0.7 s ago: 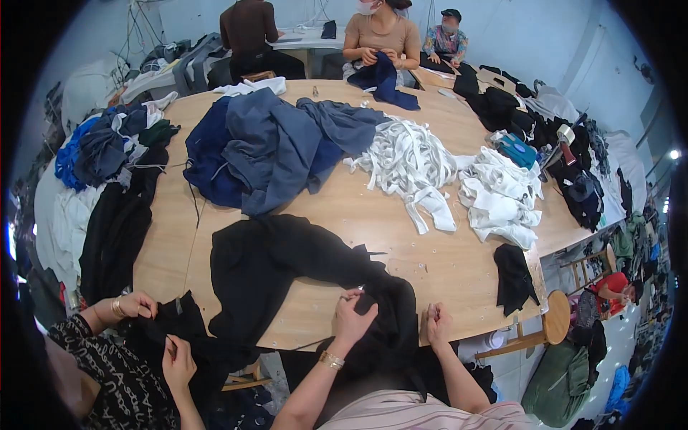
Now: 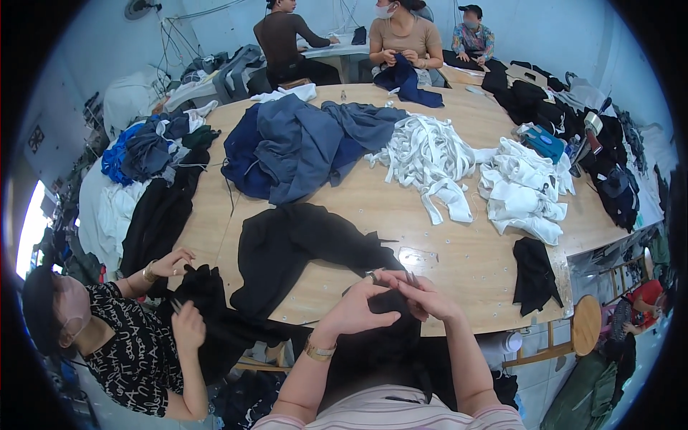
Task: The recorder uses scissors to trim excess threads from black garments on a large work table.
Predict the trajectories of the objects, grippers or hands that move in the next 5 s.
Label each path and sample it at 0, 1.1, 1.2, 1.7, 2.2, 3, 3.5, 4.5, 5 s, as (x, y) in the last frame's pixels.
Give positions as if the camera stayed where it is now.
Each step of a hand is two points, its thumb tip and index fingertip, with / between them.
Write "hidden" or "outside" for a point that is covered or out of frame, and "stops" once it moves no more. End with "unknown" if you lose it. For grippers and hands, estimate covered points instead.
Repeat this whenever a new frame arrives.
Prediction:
small red-handled thread snips: (411, 281) (418, 274) (418, 274) (412, 275) (409, 288) (410, 291) stops
left hand: (395, 318)/(398, 303) (381, 292)/(386, 283) (381, 291)/(386, 282) (385, 284)/(387, 277) (388, 283)/(390, 279) (389, 284)/(393, 282) stops
right hand: (399, 282)/(385, 277) (399, 270)/(404, 269) (398, 270)/(403, 269) (393, 271)/(396, 267) (403, 293)/(400, 279) (403, 296)/(404, 280) (405, 295)/(404, 280) (423, 288)/(411, 277) (406, 299)/(407, 282)

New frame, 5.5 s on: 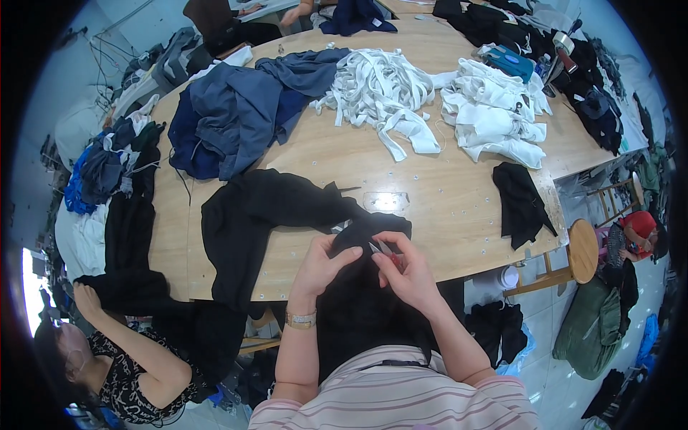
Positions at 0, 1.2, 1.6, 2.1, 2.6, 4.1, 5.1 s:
small red-handled thread snips: (383, 250) (382, 259) (381, 259) (386, 253) (392, 261) (403, 259) (406, 218)
right hand: (376, 258)/(375, 240) (386, 251)/(376, 240) (386, 252)/(376, 241) (388, 247)/(379, 240) (387, 250)/(383, 238) (397, 253)/(393, 241) (391, 226)/(382, 206)

